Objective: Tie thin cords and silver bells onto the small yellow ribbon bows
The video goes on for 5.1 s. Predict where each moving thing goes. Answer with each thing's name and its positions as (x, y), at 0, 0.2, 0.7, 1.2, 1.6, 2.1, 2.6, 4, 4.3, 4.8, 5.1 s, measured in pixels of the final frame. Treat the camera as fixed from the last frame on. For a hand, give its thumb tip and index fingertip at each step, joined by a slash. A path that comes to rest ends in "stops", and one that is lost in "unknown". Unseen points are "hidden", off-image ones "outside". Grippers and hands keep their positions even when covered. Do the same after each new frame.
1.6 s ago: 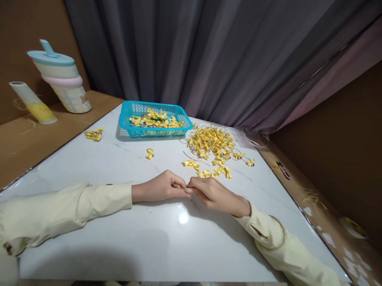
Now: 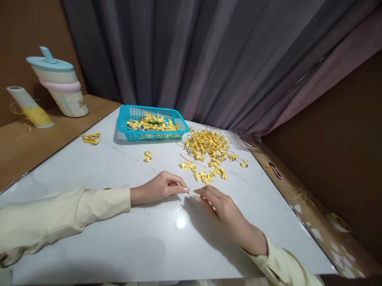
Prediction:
left hand: (189, 190)/(188, 196) (190, 194)/(188, 199) (187, 197)/(184, 197) (195, 200)/(192, 209) (196, 199)/(185, 209) (195, 201)/(181, 208) (195, 201)/(185, 205) (195, 205)/(182, 207) stops
right hand: (199, 199)/(195, 197) (192, 189)/(195, 194) (186, 191)/(190, 196) (193, 196)/(200, 204) (199, 192)/(201, 199) (195, 191)/(199, 200) (196, 206)/(191, 190) (225, 228)/(221, 222) (225, 227)/(220, 219) (232, 224)/(226, 224) (253, 222)/(246, 221)

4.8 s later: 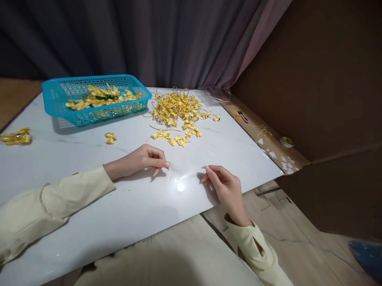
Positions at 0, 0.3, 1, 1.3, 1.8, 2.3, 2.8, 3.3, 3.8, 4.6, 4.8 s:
short thin gold cord: hidden hidden hidden hidden hidden (271, 135) (272, 134) (300, 128) (179, 149) (164, 152) (162, 152)
left hand: (171, 166)/(160, 173) (170, 166)/(160, 171) (169, 167)/(168, 172) (170, 166)/(170, 172) (174, 167)/(161, 178) (171, 167)/(163, 178) (170, 167)/(158, 179) (171, 168)/(156, 178) (171, 167)/(170, 175) (168, 164)/(170, 166) (166, 164)/(167, 166)
right hand: (208, 169)/(204, 172) (224, 161)/(219, 163) (274, 180)/(266, 186) (291, 177)/(282, 180) (293, 139)/(288, 147) (271, 135)/(272, 139) (275, 134)/(271, 137) (304, 124)/(298, 129) (182, 154)/(184, 158) (160, 155)/(171, 164) (161, 154)/(171, 165)

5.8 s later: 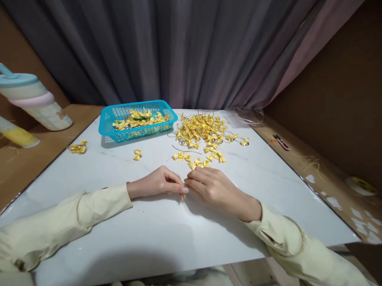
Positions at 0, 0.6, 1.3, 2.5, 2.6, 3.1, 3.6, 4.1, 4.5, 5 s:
short thin gold cord: (181, 180) (182, 180) (182, 181) (184, 183) (185, 180) (269, 139) (272, 137) (265, 135) (268, 142) (268, 142)
left hand: (188, 192)/(184, 199) (188, 190)/(183, 199) (188, 191)/(183, 199) (188, 194)/(181, 202) (187, 194)/(182, 201) (188, 195)/(181, 202) (189, 193)/(181, 201) (188, 195)/(182, 202) (185, 196)/(182, 204) (183, 183)/(184, 188)
right hand: (188, 186)/(189, 187) (186, 186)/(187, 187) (192, 187)/(186, 185) (189, 187)/(186, 189) (192, 180)/(187, 182) (278, 141)/(270, 142) (278, 130)/(279, 136) (267, 131)/(268, 129) (286, 117)/(278, 117) (179, 177)/(181, 196)

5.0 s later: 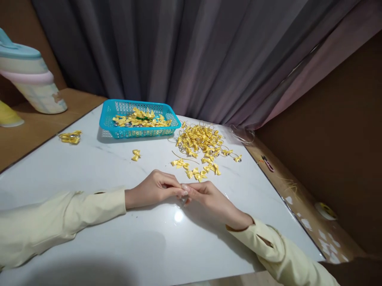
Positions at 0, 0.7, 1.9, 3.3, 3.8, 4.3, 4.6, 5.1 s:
left hand: (185, 192)/(185, 197) (180, 171)/(180, 176) (185, 178)/(183, 187) (182, 205)/(178, 212) (181, 208)/(177, 212) stops
right hand: (183, 186)/(181, 205) (183, 186)/(176, 178) (179, 186)/(180, 173) (186, 203)/(186, 204) (185, 203)/(187, 206) (182, 206)/(184, 208) stops

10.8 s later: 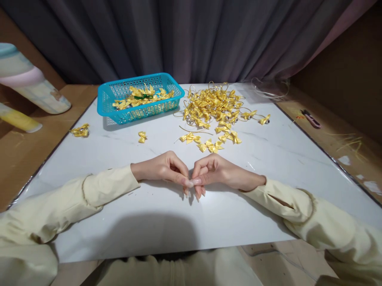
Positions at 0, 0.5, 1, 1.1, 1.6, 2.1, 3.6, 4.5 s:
left hand: (191, 185)/(189, 192) (192, 187)/(189, 192) (191, 186)/(190, 192) (192, 185)/(190, 192) (191, 187)/(190, 192) (192, 187)/(188, 191) (192, 187)/(189, 193) (193, 168)/(191, 175)
right hand: (193, 183)/(196, 186) (193, 184)/(196, 187) (193, 184)/(196, 189) (192, 185)/(195, 188) (193, 184)/(196, 187) (192, 183)/(197, 187) (193, 183)/(196, 187) (197, 164)/(197, 168)

